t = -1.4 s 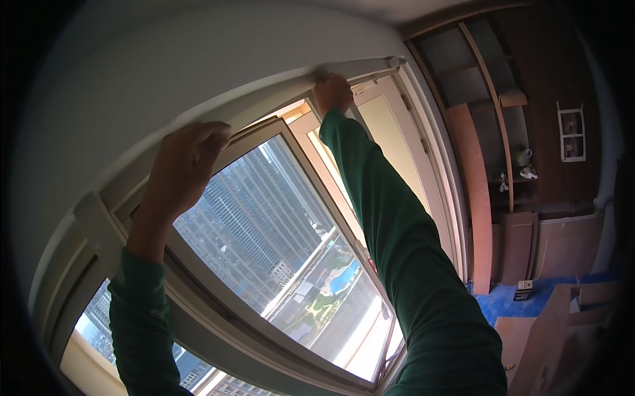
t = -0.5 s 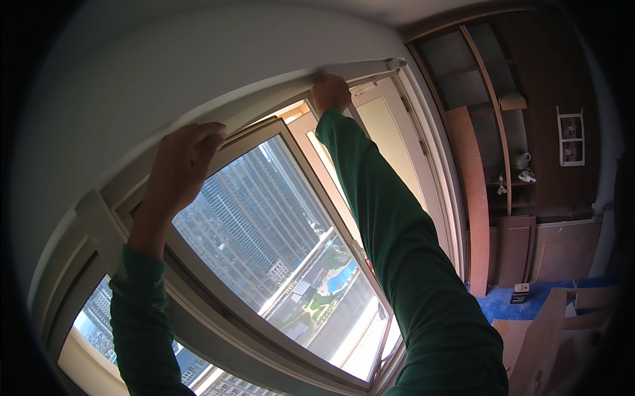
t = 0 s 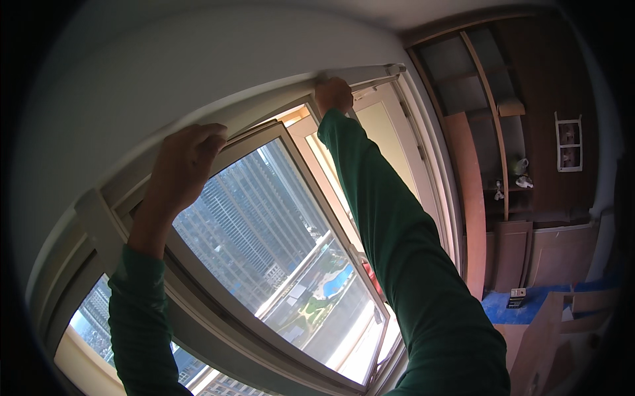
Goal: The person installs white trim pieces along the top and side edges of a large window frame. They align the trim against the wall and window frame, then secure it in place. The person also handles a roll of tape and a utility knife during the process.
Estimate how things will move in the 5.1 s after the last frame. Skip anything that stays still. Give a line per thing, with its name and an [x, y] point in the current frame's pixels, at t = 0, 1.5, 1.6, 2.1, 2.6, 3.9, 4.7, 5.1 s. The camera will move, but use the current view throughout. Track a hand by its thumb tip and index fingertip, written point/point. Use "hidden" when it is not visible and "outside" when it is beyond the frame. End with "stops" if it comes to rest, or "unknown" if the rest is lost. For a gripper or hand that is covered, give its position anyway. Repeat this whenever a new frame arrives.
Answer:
roll of white masking tape: [198, 153] [180, 161] [179, 162] [177, 164] [179, 164] [174, 159] stops
long strip of white masking tape: [270, 101] [266, 104] [266, 104] [262, 108] [263, 108] [257, 106] stops
left hand: [219, 139]/[220, 131] [221, 145]/[207, 152] [222, 146]/[205, 151] [220, 146]/[205, 152] [220, 147]/[206, 153] [216, 145]/[204, 148] stops
right hand: [325, 84]/[327, 88] [325, 84]/[326, 84] [325, 85]/[326, 82] [304, 100]/[307, 87] [305, 97]/[303, 91] [301, 95]/[302, 89] [297, 99]/[297, 93] [296, 102]/[296, 95]

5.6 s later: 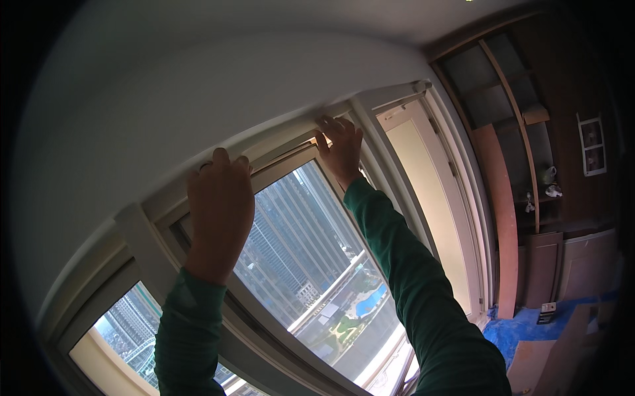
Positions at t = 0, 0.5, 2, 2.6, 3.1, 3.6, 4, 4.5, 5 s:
roll of white masking tape: [212, 175] [218, 183] [256, 198] [214, 195] [213, 192] [221, 177] [231, 183] [224, 178] [222, 180]
long strip of white masking tape: [283, 133] [285, 136] [334, 269] [330, 201] [307, 146] [296, 129] [301, 129] [296, 127] [294, 127]
left hand: [246, 169]/[236, 165] [247, 174]/[238, 175] [271, 203]/[268, 193] [234, 188]/[234, 180] [229, 179]/[229, 176] [243, 168]/[238, 166] [249, 170]/[245, 167] [239, 166]/[234, 165] [238, 169]/[234, 168]
right hand: [318, 132]/[318, 121] [311, 136]/[312, 126] [316, 251]/[301, 232] [415, 222]/[410, 220] [374, 125]/[375, 123] [354, 104]/[354, 103] stops

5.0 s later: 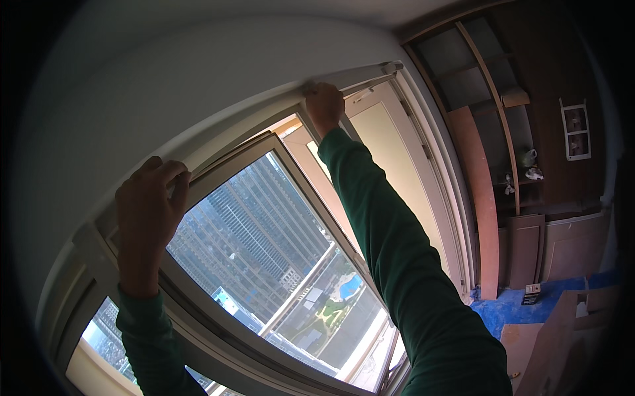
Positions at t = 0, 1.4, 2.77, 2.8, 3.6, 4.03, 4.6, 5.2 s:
roll of white masking tape: [167, 187] [165, 187] [162, 180] [162, 180] [161, 180] [161, 173] [157, 171] [159, 164]
left hand: [182, 173]/[178, 173] [180, 173]/[175, 173] [178, 167]/[171, 169] [178, 166]/[170, 168] [175, 167]/[168, 168] [176, 161]/[171, 154] [171, 159]/[165, 155] [178, 148]/[171, 141]
right hand: [311, 91]/[312, 92] [313, 91]/[314, 93] [301, 108]/[307, 94] [301, 108]/[306, 94] [292, 111]/[294, 98] [291, 108]/[294, 100] [287, 110]/[291, 97] [296, 111]/[296, 94]

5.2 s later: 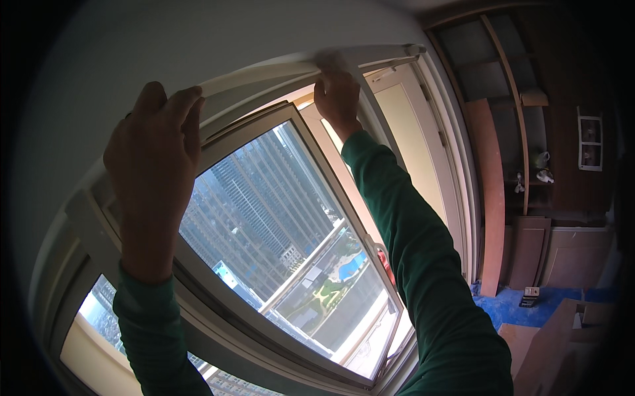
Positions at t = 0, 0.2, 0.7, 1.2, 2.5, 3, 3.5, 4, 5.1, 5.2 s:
roll of white masking tape: [169, 121] [161, 125] [160, 132] [167, 139] [169, 137] [169, 135] hidden hidden hidden hidden
long strip of white masking tape: [262, 72] [256, 75] [252, 84] [251, 85] [250, 86] [249, 86] [250, 86] [254, 82] stops
left hand: [193, 103]/[185, 96] [181, 108]/[176, 101] [183, 119]/[175, 122] [185, 130]/[176, 136] [186, 128]/[176, 136] [186, 126]/[174, 137] [187, 125]/[173, 134] [176, 123]/[174, 125] stops
right hand: [318, 80]/[319, 63] [317, 83]/[318, 65] [320, 89]/[318, 64] [307, 93]/[305, 67] [305, 95]/[302, 68] [305, 96]/[301, 67] [296, 103]/[292, 72] [237, 137]/[226, 99] [323, 85]/[333, 58] [325, 87]/[334, 60]

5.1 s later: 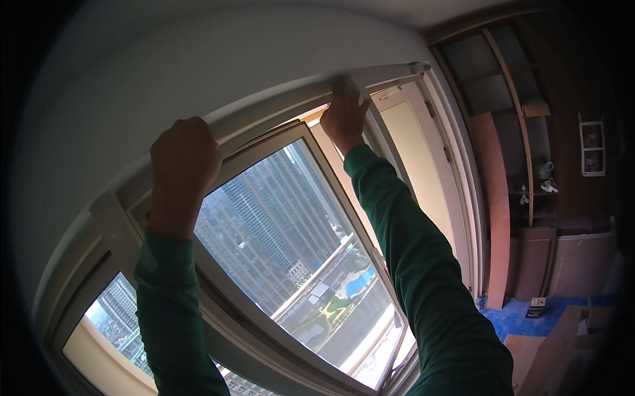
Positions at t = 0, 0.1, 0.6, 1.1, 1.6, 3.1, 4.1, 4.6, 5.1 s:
roll of white masking tape: hidden hidden hidden [195, 164] [144, 187] [97, 225] [181, 394] outside hidden
long strip of white masking tape: [273, 101] [273, 101] [277, 104] [263, 110] [241, 118] [203, 138] hidden hidden hidden
left hand: [200, 137]/[196, 140] [201, 135]/[196, 138] [200, 139]/[194, 141] [205, 165]/[198, 150] [151, 163]/[158, 160] [100, 218]/[104, 209] [194, 388]/[176, 373] outside outside
right hand: [332, 106]/[341, 80] [334, 107]/[342, 82] [245, 156]/[241, 123] [254, 155]/[239, 123] [256, 157]/[241, 123] [118, 201]/[118, 198] unknown

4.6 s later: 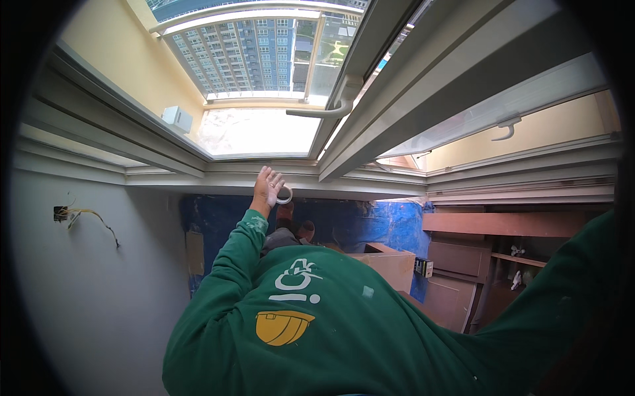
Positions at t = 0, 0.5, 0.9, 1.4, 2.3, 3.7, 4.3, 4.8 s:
left hand: [270, 168]/[268, 161] [174, 83]/[188, 53] unknown

